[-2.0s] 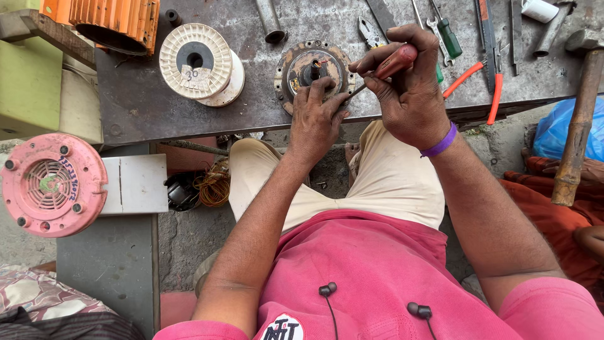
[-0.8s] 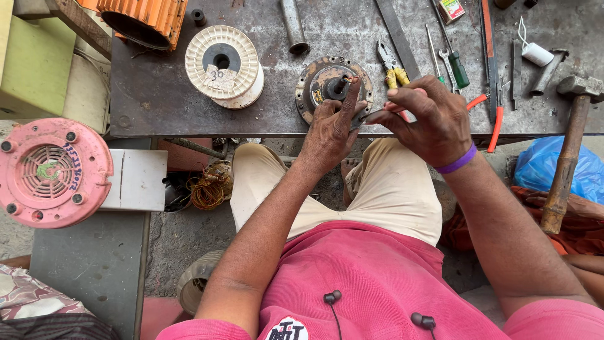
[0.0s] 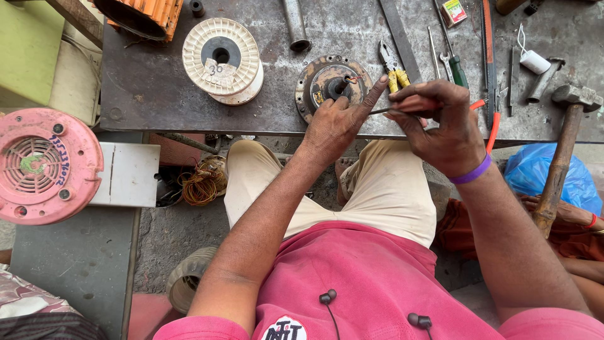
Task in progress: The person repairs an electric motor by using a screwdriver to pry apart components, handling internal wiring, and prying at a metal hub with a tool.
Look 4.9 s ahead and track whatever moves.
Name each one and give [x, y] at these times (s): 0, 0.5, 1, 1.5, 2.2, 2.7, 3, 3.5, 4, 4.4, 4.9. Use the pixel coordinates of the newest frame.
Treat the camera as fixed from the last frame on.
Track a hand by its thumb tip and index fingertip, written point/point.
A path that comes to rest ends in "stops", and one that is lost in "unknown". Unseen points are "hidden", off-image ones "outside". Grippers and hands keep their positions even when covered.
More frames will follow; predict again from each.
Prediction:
red-handled screwdriver: [400, 107] [404, 100] [402, 101] [402, 98] [397, 105] [398, 108] [402, 105] [405, 109] [439, 87] [372, 116] [373, 122]
left hand: [363, 115]/[381, 80] [366, 126]/[378, 75] [363, 113]/[385, 83] [357, 114]/[380, 75] [346, 121]/[376, 74] [347, 123]/[375, 75] [348, 121]/[376, 75] [346, 126]/[376, 81] [354, 96]/[340, 65] [349, 95]/[336, 68] [350, 92]/[333, 61]
right hand: [390, 116]/[421, 86] [391, 107]/[420, 70] [399, 110]/[411, 83] [389, 106]/[414, 72] [383, 113]/[402, 87] [384, 121]/[407, 91] [393, 115]/[422, 87] [390, 120]/[419, 90] [415, 87]/[440, 63] [361, 118]/[363, 112] [365, 116]/[364, 111]

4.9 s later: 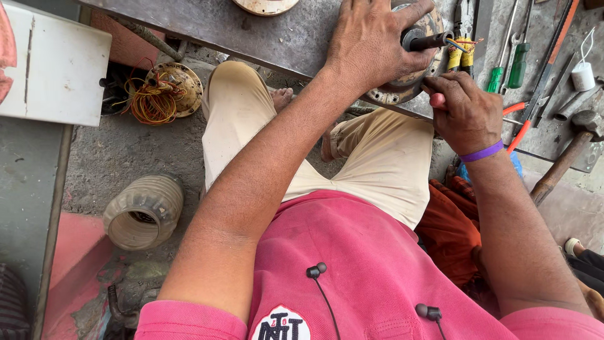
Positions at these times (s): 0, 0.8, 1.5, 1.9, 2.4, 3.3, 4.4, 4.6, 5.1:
round metal fan motor with shaft and wires: [400, 52] [401, 49] [396, 47] [402, 52] [400, 53] [407, 49] [400, 50] [391, 50] [451, 40]
red-handled screwdriver: [436, 99] [436, 96] [558, 82] [542, 87] [540, 87] [533, 77] [517, 101] [544, 82] [522, 37]
left hand: [428, 51]/outside [428, 51]/[428, 2] [423, 58]/[423, 9] [424, 56]/[426, 9] [423, 60]/[422, 14] [433, 65]/[430, 8] [426, 67]/[429, 16] [396, 63]/[435, 30] [506, 61]/outside
right hand: [429, 89]/[430, 82] [423, 91]/[435, 82] [556, 91]/outside [526, 91]/outside [525, 92]/outside [552, 96]/[553, 60] [518, 101]/[527, 101] [535, 88]/[550, 79] [433, 98]/[443, 84]

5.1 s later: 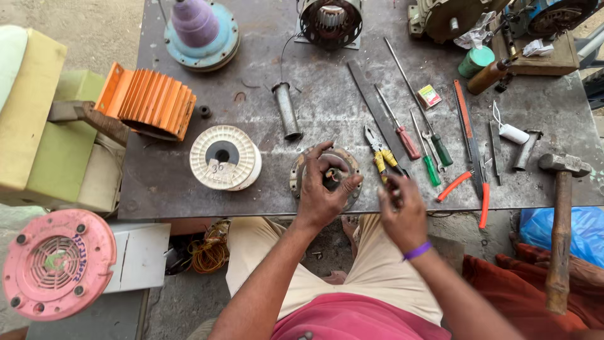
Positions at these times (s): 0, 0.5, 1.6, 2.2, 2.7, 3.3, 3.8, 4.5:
round metal fan motor with shaft and wires: [327, 177] [397, 235] hidden hidden outside [380, 194] [395, 181] [363, 191]
white wire spool labelled 30: [225, 158] [225, 158] [270, 152] [322, 176] [347, 198] stops
left hand: [359, 176]/[331, 145] [513, 163]/[455, 193] unknown
right hand: [381, 192]/[386, 180] [373, 175]/[340, 179] [283, 158]/[288, 157] [340, 179]/[333, 168] [421, 221]/[385, 201] [411, 176]/[382, 159] [413, 182]/[415, 162] [379, 151]/[371, 139]

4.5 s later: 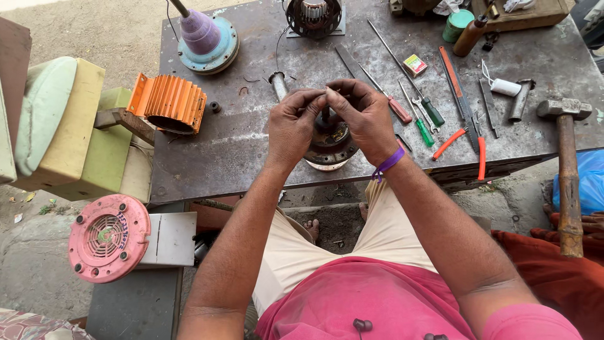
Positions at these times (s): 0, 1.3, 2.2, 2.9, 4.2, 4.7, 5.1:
round metal fan motor with shaft and wires: [327, 134] [326, 133] [344, 127] [347, 127] [343, 134] stops
small bright green screwdriver: [419, 123] [419, 123] [401, 170] [389, 168] [390, 148] [402, 154] [393, 140]
left hand: [323, 99]/[325, 94] [269, 102]/[271, 98] [334, 106]/[332, 98] [332, 109]/[331, 98] [326, 112]/[332, 105] [327, 112]/[335, 108] [329, 114]/[333, 102]
right hand: [333, 96]/[328, 89] [441, 89]/[438, 89] [391, 172]/[391, 157] [377, 166]/[378, 153] [385, 157]/[382, 143] [389, 154]/[386, 143] [393, 144]/[391, 137]

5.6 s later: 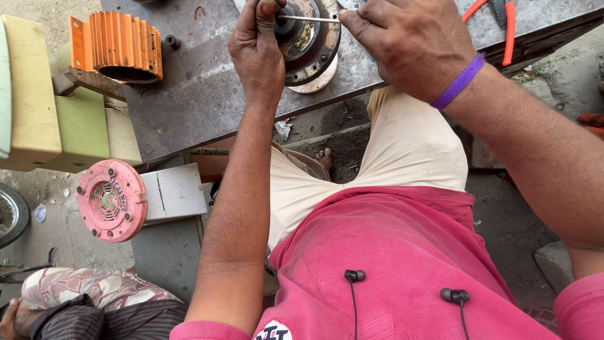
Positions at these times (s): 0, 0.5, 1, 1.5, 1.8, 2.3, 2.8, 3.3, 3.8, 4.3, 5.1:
small bright green screwdriver: [343, 22] [341, 13] [320, 34] [343, 63] [345, 63] [343, 66] [339, 20] [337, 21] [339, 4] [329, 41] [337, 60]
left hand: [273, 12]/outside [279, 9]/[289, 6] [279, 9]/[286, 9] [272, 4]/[282, 8] [269, 4]/outside [270, 0]/outside [265, 1]/outside [268, 7]/outside [268, 4]/outside [274, 5]/outside [271, 3]/outside
right hand: [373, 35]/[350, 17] [378, 23]/[351, 12] [355, 57]/[323, 30] [360, 79]/[346, 61] [345, 75]/[341, 51] [342, 69]/[333, 50] [353, 38]/[340, 18] [373, 30]/[343, 18] [374, 4]/[341, 1] [355, 54]/[328, 43] [344, 77]/[337, 56]

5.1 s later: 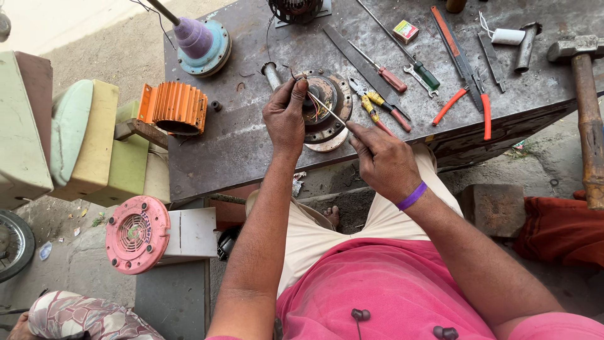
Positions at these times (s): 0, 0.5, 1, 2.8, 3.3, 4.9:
round metal fan motor with shaft and wires: [318, 106] [319, 105] [318, 104] [343, 102] [336, 102] [349, 92]
small bright green screwdriver: [348, 127] [345, 127] [350, 120] [361, 84] [346, 133] [494, 28]
left hand: [303, 86]/[304, 81] [304, 85]/[304, 79] [303, 88]/[304, 79] [341, 77]/[342, 70] [334, 86]/[331, 81] [341, 108]/[334, 101]
right hand: [353, 139]/[348, 123] [343, 131]/[339, 115] [347, 125]/[341, 108] [382, 116]/[368, 91] [361, 148]/[342, 130] outside

